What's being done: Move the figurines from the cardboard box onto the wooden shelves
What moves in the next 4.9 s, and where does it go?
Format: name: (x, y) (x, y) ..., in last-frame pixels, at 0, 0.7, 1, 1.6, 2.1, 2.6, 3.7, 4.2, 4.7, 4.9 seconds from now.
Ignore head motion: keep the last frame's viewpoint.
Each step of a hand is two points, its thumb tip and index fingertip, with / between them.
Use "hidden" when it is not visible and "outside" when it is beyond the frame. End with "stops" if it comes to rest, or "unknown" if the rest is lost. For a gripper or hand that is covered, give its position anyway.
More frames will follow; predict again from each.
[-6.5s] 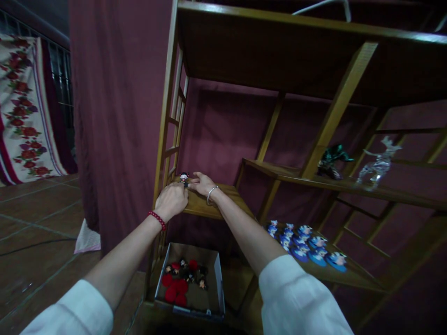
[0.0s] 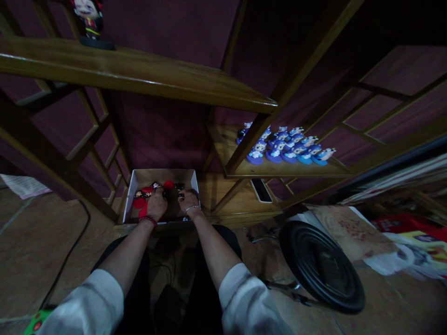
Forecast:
left hand: (162, 198)/(163, 190) (165, 195)/(169, 189) (170, 193)/(172, 190) (173, 196)/(176, 190) (168, 205)/(174, 194) (167, 210)/(174, 197) (171, 208)/(175, 197) (173, 206)/(175, 195) (169, 204)/(172, 197) (169, 205)/(174, 197)

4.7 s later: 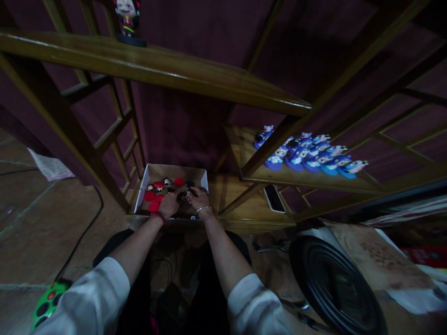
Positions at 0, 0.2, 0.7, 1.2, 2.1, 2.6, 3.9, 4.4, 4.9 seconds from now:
round red figurine base: hidden hidden hidden hidden hidden (164, 194) (174, 196) (173, 193) (177, 195)
left hand: (179, 201)/(182, 195) (178, 202)/(184, 195) (165, 197)/(167, 193) (166, 202)/(167, 197) (168, 204)/(168, 196) (172, 195)/(170, 189) (176, 194)/(174, 192) (174, 195)/(173, 191) (179, 202)/(180, 191)

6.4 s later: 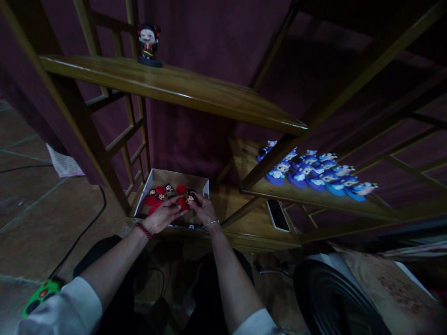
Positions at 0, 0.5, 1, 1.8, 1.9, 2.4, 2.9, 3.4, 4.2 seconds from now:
figurine with hair buns and orange vest: (190, 199) (189, 198) (189, 198) (189, 199) (188, 200) (186, 201) (184, 205) (183, 210) (181, 200)
round red figurine base: (182, 203) (182, 202) (182, 202) (181, 203) (182, 203) (180, 205) (179, 208) (177, 214) (172, 208)
left hand: (182, 207)/(186, 196) (182, 205)/(185, 198) (181, 204)/(184, 198) (182, 205)/(183, 202) (181, 205)/(183, 203) (180, 205)/(181, 204) (178, 207)/(179, 208) (176, 213)/(178, 213) (171, 212)/(177, 198)
right hand: (190, 202)/(189, 192) (188, 200)/(188, 192) (188, 200)/(187, 192) (187, 202)/(187, 193) (186, 202)/(186, 194) (184, 204)/(184, 195) (183, 207)/(180, 198) (182, 213)/(177, 202) (181, 214)/(180, 194)

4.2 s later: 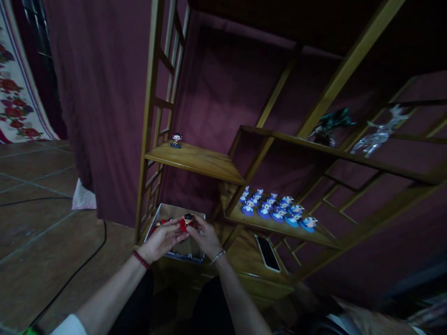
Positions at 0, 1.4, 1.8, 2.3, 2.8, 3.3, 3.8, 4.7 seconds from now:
figurine with hair buns and orange vest: (188, 221) (191, 157) (181, 150) (182, 145) (180, 145) stops
round red figurine base: (182, 225) (186, 163) (176, 157) (179, 152) (178, 152) (180, 149) (180, 148) (177, 150)
left hand: (182, 227)/(186, 219) (187, 160)/(191, 158) (177, 153)/(181, 148) (175, 155)/(182, 153) (172, 150)/(171, 136) (180, 147)/(172, 134) (179, 146)/(177, 138) (175, 149)/(171, 134)
right hand: (188, 228)/(187, 217) (186, 167)/(190, 155) (177, 157)/(183, 143) (181, 151)/(185, 138) (177, 150)/(185, 138) (178, 151)/(182, 140) (179, 150)/(183, 139) (174, 153)/(182, 141)

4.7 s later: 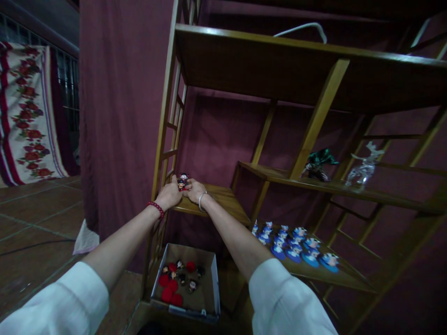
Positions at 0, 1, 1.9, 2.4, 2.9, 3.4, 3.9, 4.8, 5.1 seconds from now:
left hand: (179, 192)/(176, 177) (184, 257)/(195, 249) (182, 301)/(187, 298) (183, 296)/(186, 291) (185, 298)/(192, 289) (189, 295)/(195, 288) (175, 285)/(175, 285) (174, 287)/(172, 279) (174, 283)/(173, 278)
right hand: (179, 195)/(185, 182) (196, 248)/(190, 245) (194, 294)/(189, 289) (196, 292)/(194, 285) (194, 286)/(193, 283) (194, 293)/(195, 277) (193, 300)/(191, 286) (192, 296)/(189, 284) (193, 294)/(190, 284)

